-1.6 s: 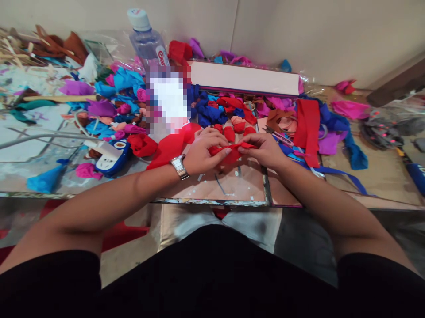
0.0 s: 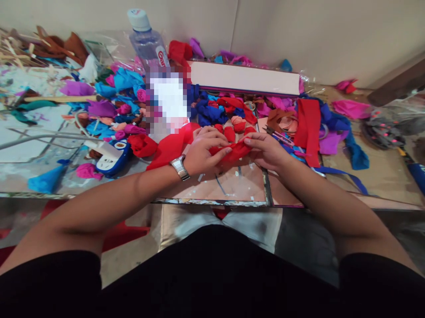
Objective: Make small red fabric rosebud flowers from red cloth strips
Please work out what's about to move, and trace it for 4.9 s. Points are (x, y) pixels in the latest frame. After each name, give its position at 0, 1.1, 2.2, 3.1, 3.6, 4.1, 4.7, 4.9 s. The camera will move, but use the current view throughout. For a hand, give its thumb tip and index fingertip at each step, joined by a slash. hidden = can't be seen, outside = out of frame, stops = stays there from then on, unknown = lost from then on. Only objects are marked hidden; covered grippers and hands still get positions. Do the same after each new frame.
right hand: (243, 141)/(244, 143) (245, 144)/(238, 150) (249, 146)/(241, 149) (249, 143)/(244, 141) (249, 140)/(246, 143) (242, 145)/(241, 149) (238, 152)/(238, 151) (236, 157)/(234, 153)

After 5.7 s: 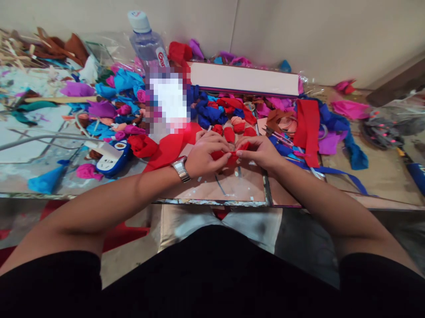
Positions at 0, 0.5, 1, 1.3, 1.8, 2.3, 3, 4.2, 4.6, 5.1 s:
red fabric strip: (233, 158) (235, 156) (233, 163) (232, 166) stops

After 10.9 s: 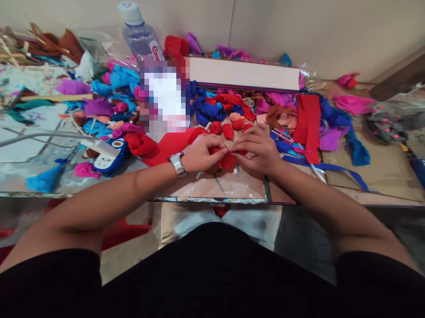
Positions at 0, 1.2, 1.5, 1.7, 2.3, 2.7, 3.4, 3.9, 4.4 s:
right hand: (230, 154)/(229, 153) (230, 151)/(233, 152) (231, 152)/(233, 154) (231, 152)/(234, 154) (237, 147)/(240, 150) (234, 151)/(237, 152) (235, 152)/(239, 152) (233, 152)/(234, 153) (231, 155)/(230, 153)

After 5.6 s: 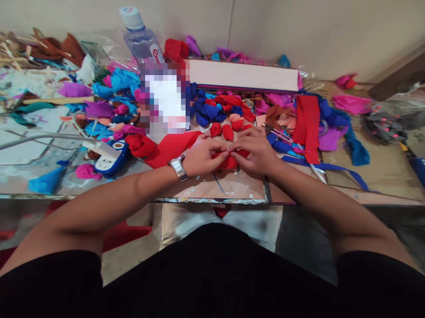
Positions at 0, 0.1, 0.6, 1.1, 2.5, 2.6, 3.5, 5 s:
red fabric strip: (228, 163) (229, 162) (230, 162) (231, 163) (230, 159) (231, 158) (229, 154) (228, 158)
left hand: (228, 154)/(225, 158) (228, 154)/(226, 157) (230, 153)/(228, 155) (230, 155)/(228, 156) (227, 154)/(225, 155) (224, 153)/(225, 152) (220, 150)/(227, 143) (221, 154)/(225, 156)

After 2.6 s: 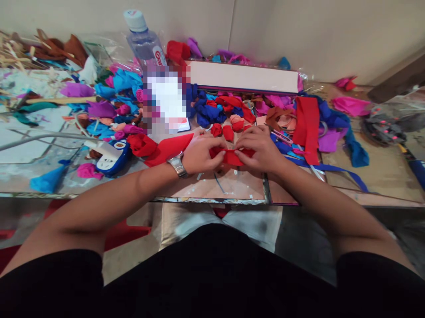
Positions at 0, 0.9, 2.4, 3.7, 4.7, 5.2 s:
left hand: (224, 154)/(225, 153) (220, 150)/(227, 144) (221, 154)/(225, 156) (226, 152)/(225, 156) (228, 152)/(228, 153) (227, 152)/(231, 152)

